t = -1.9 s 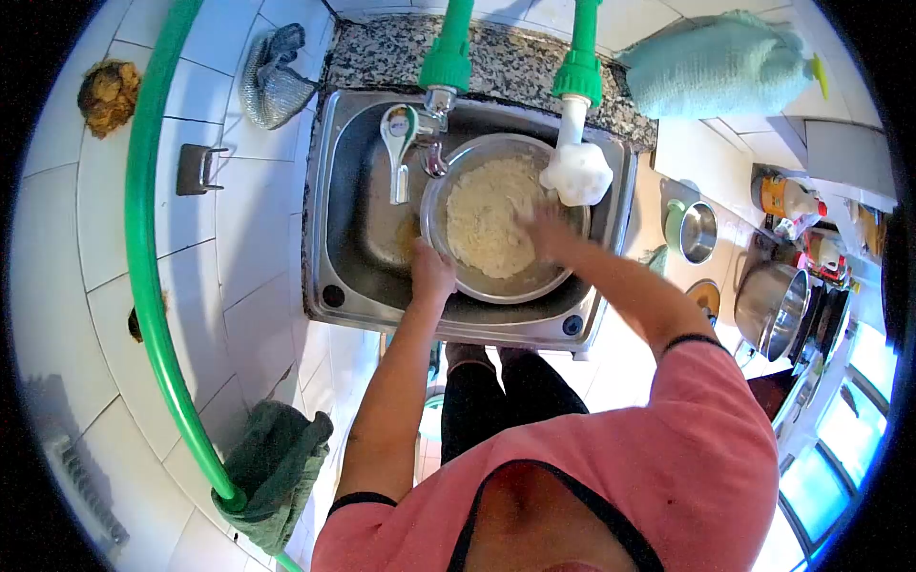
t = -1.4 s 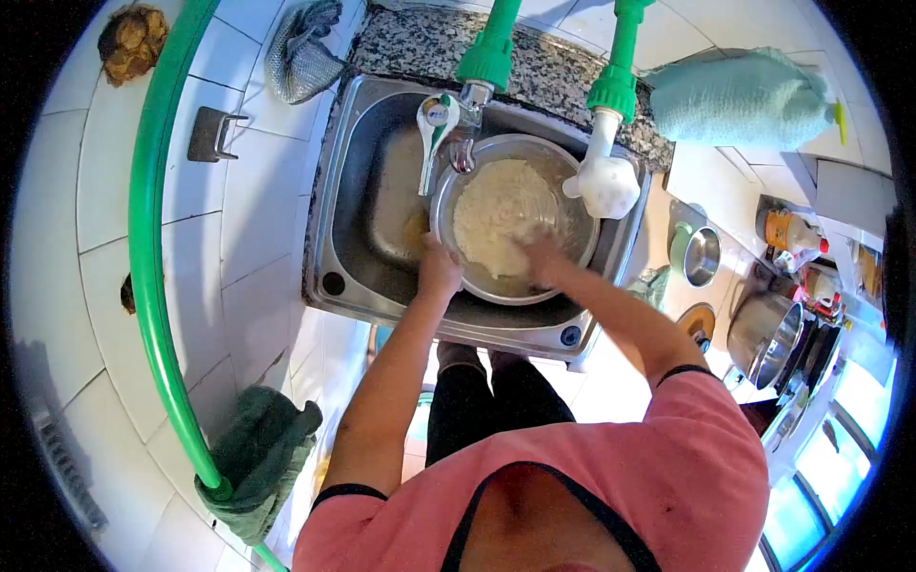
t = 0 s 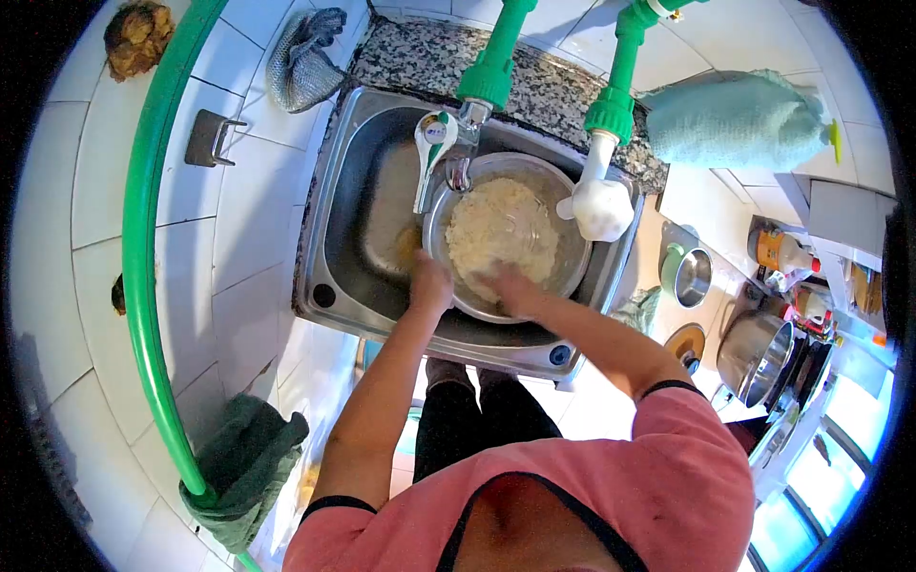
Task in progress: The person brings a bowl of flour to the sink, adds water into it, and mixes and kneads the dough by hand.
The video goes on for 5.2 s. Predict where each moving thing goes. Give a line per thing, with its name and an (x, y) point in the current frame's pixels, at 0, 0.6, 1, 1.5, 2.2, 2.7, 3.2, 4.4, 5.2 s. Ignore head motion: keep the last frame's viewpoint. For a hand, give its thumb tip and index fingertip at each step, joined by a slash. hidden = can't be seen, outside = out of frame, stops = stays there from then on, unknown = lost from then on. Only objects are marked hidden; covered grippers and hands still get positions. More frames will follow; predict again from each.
crumbly flour dough: (501, 233) (493, 237) (500, 229) (494, 237) (493, 243) (513, 237) (532, 233) (523, 234) (519, 234)
left hand: (442, 265)/(428, 257) (442, 266)/(428, 258) (441, 267)/(428, 260) (447, 266)/(433, 257) (448, 259)/(427, 237) (485, 229)/(487, 234) (518, 223)/(529, 234) (494, 221)/(504, 229) (494, 236)/(511, 241)
right hand: (499, 293)/(486, 281) (481, 254)/(464, 230) (480, 274)/(454, 256) (480, 244)/(461, 227) (508, 221)/(523, 217) (496, 241)/(494, 234) (508, 243)/(529, 229) (513, 241)/(521, 231) (503, 226)/(507, 217)

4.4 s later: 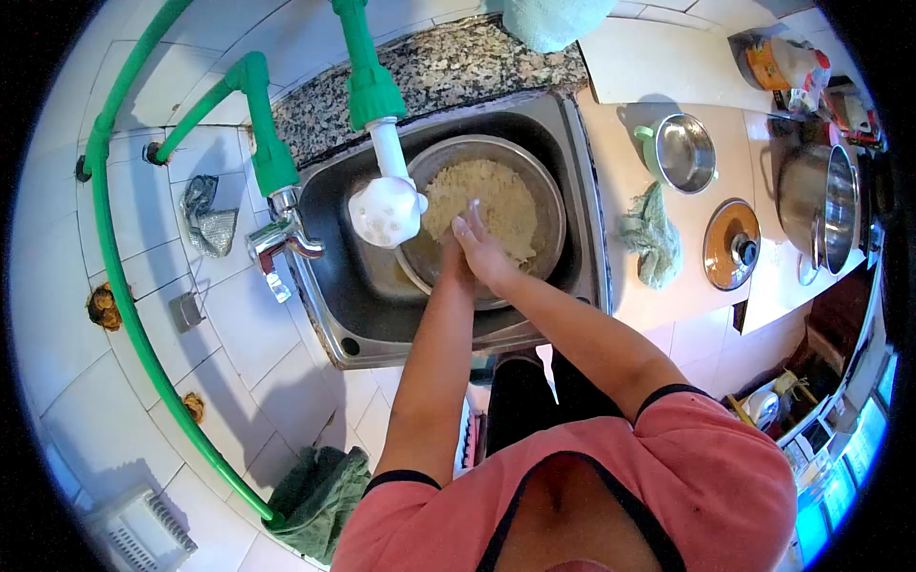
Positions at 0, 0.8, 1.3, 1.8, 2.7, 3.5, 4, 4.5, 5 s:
crumbly flour dough: (482, 209) (481, 210) (482, 208) (480, 214) (471, 212) (463, 200) (486, 194) (483, 203) (468, 200)
left hand: (451, 213)/(469, 211) (454, 228)/(475, 222) (444, 214)/(473, 212) (431, 227)/(471, 212) (452, 211)/(449, 213) (455, 221)/(476, 214) (467, 227)/(481, 228) (442, 229)/(452, 228) (462, 258)/(451, 245)
right hand: (460, 228)/(478, 208) (461, 212)/(466, 199) (470, 234)/(483, 214) (469, 205)/(479, 175) (459, 196)/(479, 194) (471, 207)/(475, 181) (482, 232)/(486, 209) (461, 239)/(462, 233) (483, 239)/(485, 215)

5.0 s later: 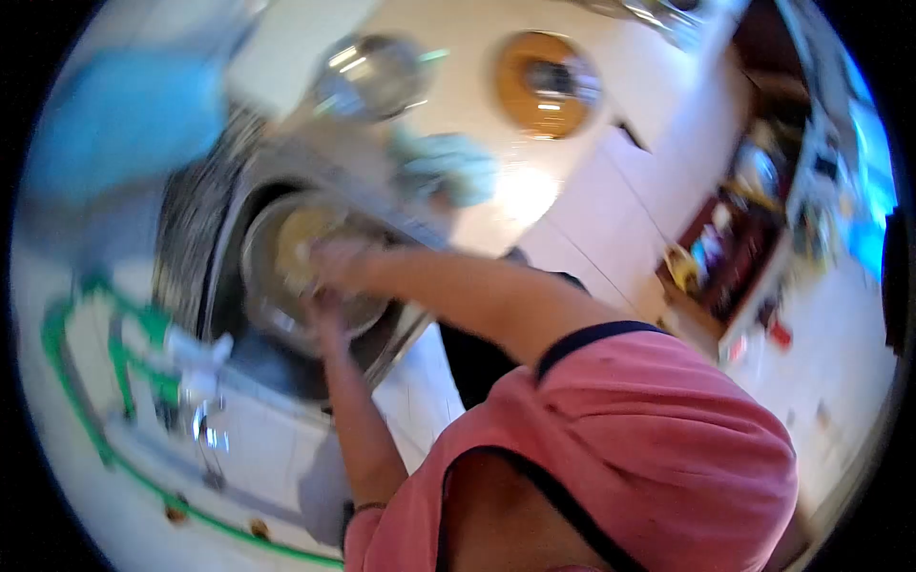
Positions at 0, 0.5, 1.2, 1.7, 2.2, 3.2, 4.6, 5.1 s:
large steel mixing bowl: (315, 272) (311, 263) (323, 259) (321, 267) (352, 358) (747, 195) (852, 209) (841, 264)
crumbly flour dough: (306, 247) (319, 248) (331, 242) (335, 267) (433, 377) (768, 202) (837, 197) (826, 254)
left hand: (338, 289)/(329, 283) (331, 299)/(328, 300) (327, 314)/(318, 304) (308, 323)/(316, 316) (354, 400)/(353, 390) (747, 197)/(736, 188) (849, 182)/(847, 180) (838, 235)/(837, 238)
right hand: (332, 271)/(324, 248) (348, 235)/(348, 229) (374, 274)/(373, 269) (329, 312)/(332, 307) (431, 396)/(423, 387) (767, 214)/(767, 204) (834, 202)/(835, 195) (824, 250)/(824, 248)

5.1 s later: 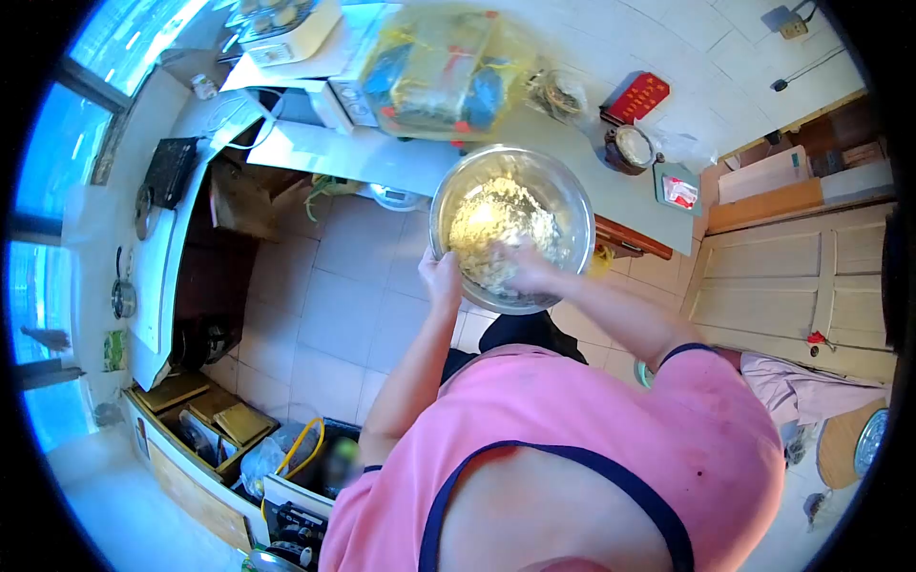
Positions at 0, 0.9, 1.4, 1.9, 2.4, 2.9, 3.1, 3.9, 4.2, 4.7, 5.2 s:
large steel mixing bowl: (512, 230) (542, 167) stops
crumbly flour dough: (501, 230) (542, 151) (536, 161) (534, 160) (532, 159) (536, 159) stops
left hand: (451, 256)/(452, 238) (508, 168)/(504, 164) (504, 160)/(488, 151) (499, 158)/(488, 144) (500, 161)/(487, 147) (500, 153)/(486, 139) stops
right hand: (515, 275)/(497, 247) (542, 191)/(524, 181) (526, 189)/(519, 173) (531, 180)/(520, 178) (542, 157)/(525, 149) (553, 163)/(533, 149) (529, 189)/(511, 177) (556, 196)/(540, 187) (548, 160)/(530, 150) (565, 170)/(547, 162) (568, 183)/(544, 176)

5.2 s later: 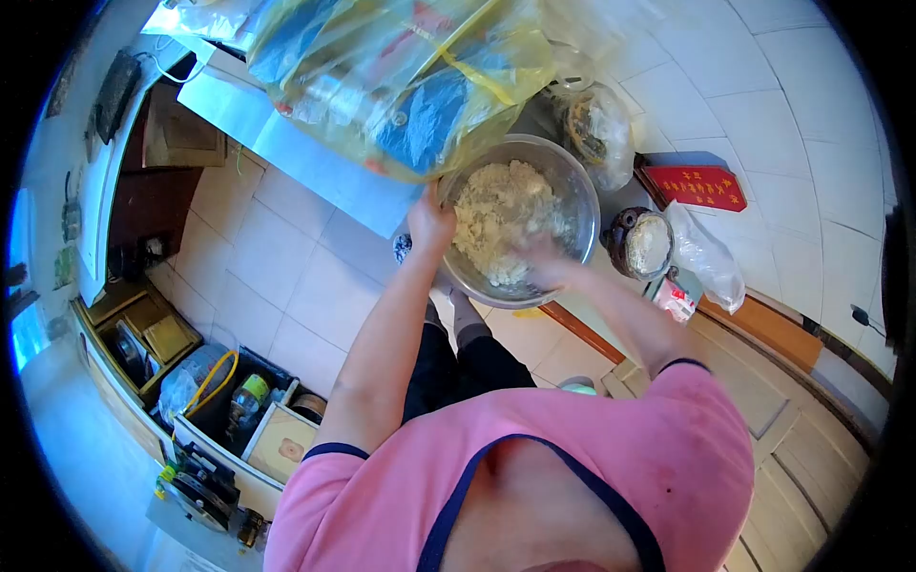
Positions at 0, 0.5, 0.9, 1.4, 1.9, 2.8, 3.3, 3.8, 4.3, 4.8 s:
crumbly flour dough: (505, 217) (504, 215) (504, 215) (506, 209) (508, 209) (505, 217) (518, 205) (521, 215) (528, 221) (538, 228)
left hand: (444, 204)/(436, 174) (447, 208)/(436, 178) (445, 202)/(436, 176) (447, 205)/(437, 173) (448, 202)/(440, 173) (463, 234)/(451, 215) (470, 213)/(486, 202) (490, 189)/(506, 199) (524, 210)/(511, 212) (500, 194)/(519, 211)
right hand: (529, 264)/(503, 239) (511, 275)/(488, 248) (527, 256)/(508, 236) (507, 268)/(483, 246) (474, 251)/(457, 225) (513, 205)/(517, 193) (476, 219)/(477, 210) (538, 208)/(537, 215) (578, 217)/(548, 210) (561, 245)/(531, 235)

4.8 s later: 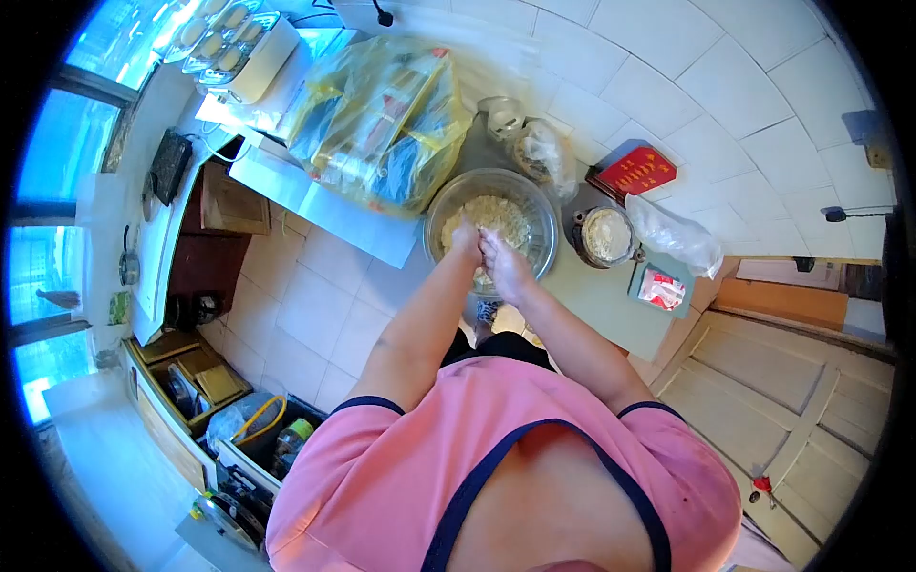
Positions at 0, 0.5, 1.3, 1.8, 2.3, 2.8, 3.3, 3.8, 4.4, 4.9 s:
left hand: (465, 216)/(483, 226) (455, 220)/(472, 231) (491, 224)/(498, 240) (510, 232)/(499, 248) (479, 217)/(492, 209) (466, 226)/(492, 225) (504, 255)/(501, 248) (480, 219)/(490, 226) (487, 212)/(482, 236) (493, 228)/(496, 235)
right hand: (498, 233)/(480, 234) (481, 278)/(474, 246) (495, 273)/(488, 256) (500, 279)/(498, 274) (476, 255)/(473, 233) (502, 215)/(490, 216) (496, 225)/(499, 236) (486, 255)/(485, 226) (489, 273)/(487, 242) (479, 255)/(480, 230)

